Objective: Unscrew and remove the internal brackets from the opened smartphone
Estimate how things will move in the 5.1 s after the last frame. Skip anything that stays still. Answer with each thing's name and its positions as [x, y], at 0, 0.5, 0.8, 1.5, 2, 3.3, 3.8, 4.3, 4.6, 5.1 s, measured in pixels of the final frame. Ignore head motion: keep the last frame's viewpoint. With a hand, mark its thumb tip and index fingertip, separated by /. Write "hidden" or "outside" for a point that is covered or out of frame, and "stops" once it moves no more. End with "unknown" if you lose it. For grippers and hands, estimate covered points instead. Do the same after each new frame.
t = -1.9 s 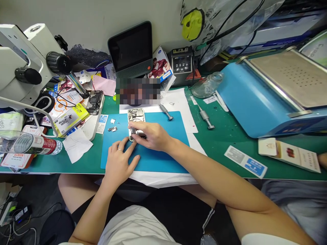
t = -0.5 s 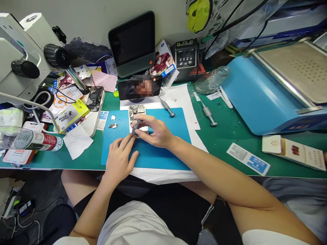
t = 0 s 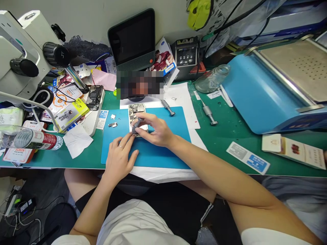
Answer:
silver precision screwdriver: [136, 125] [138, 122] [140, 121] stops
left hand: [137, 150]/[134, 135] [134, 147]/[128, 132] [135, 146]/[127, 131] [135, 146]/[126, 130] [135, 146]/[128, 133] [134, 146]/[129, 134] stops
right hand: [137, 130]/[135, 115] [139, 125]/[139, 111] [140, 125]/[140, 110] [141, 125]/[140, 110] [142, 123]/[141, 108] stops

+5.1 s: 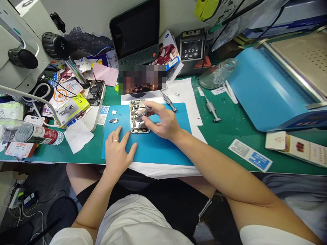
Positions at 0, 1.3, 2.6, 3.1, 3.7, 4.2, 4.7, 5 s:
silver precision screwdriver: [143, 114] [156, 115] [168, 110] [171, 109] stops
dark gray precision screwdriver: [169, 102] [169, 102] [173, 97] [178, 91] [179, 87] [176, 87] [177, 85] [171, 95]
right hand: [143, 118]/[142, 104] [158, 114]/[152, 119] [164, 108]/[163, 98] [171, 94]/[169, 96] [170, 90]/[168, 93] [170, 89]/[165, 88] [171, 88]/[171, 70] [161, 98]/[163, 80]

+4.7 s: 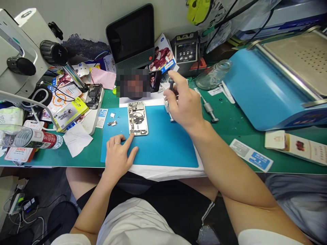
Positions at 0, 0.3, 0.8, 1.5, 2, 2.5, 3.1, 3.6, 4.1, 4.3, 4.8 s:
dark gray precision screwdriver: [171, 88] [165, 98] [139, 120] stops
right hand: [167, 91]/[167, 73] [158, 100]/[159, 83] [138, 124]/[135, 112] [136, 126]/[132, 115] [137, 126]/[132, 114] [136, 128]/[131, 117] [138, 127]/[131, 116] [136, 126]/[131, 115] [136, 127]/[132, 116] [137, 125]/[132, 115] [138, 126]/[132, 113]

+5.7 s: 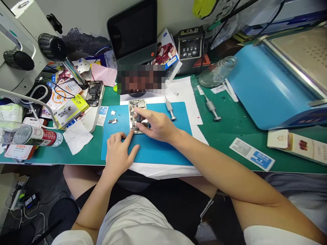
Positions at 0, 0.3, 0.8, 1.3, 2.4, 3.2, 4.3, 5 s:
dark gray precision screwdriver: [137, 117] [140, 116] [143, 113] stops
left hand: [137, 144]/[133, 130] [137, 145]/[132, 131] [137, 146]/[133, 134] [137, 147]/[136, 135] [122, 139]/[119, 129] stops
right hand: [137, 124]/[133, 110] [140, 121]/[135, 105] [142, 119]/[140, 101] [139, 122]/[139, 106] [140, 121]/[142, 104] stops

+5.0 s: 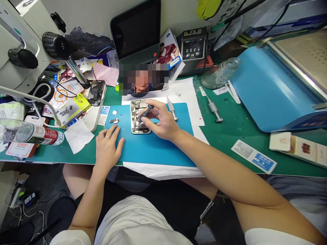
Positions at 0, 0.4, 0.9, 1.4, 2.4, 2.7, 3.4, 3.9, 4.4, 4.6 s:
dark gray precision screwdriver: [145, 113] [145, 113] [145, 113] [145, 112] [145, 113] [145, 113] [136, 118] [136, 120] stops
left hand: [123, 138]/[120, 127] [124, 138]/[121, 127] [124, 138]/[121, 127] [124, 138]/[120, 126] [123, 139]/[119, 127] [123, 139]/[120, 127] [139, 145]/[134, 130] stops
right hand: [142, 120]/[143, 104] [143, 120]/[143, 103] [142, 120]/[143, 103] [143, 120]/[143, 103] [143, 120]/[144, 103] [143, 120]/[144, 103] [136, 125]/[133, 109] [135, 126]/[131, 112] [134, 126]/[128, 114] [134, 126]/[128, 114]

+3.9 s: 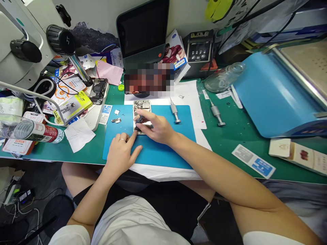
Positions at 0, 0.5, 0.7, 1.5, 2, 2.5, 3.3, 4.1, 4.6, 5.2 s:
right hand: [138, 126]/[136, 112] [137, 126]/[133, 114] [137, 126]/[132, 114] [137, 125]/[133, 113] [136, 126]/[134, 112] [137, 125]/[134, 111] [140, 121]/[138, 104] [136, 126]/[134, 112] [138, 124]/[134, 110] [139, 123]/[137, 106]

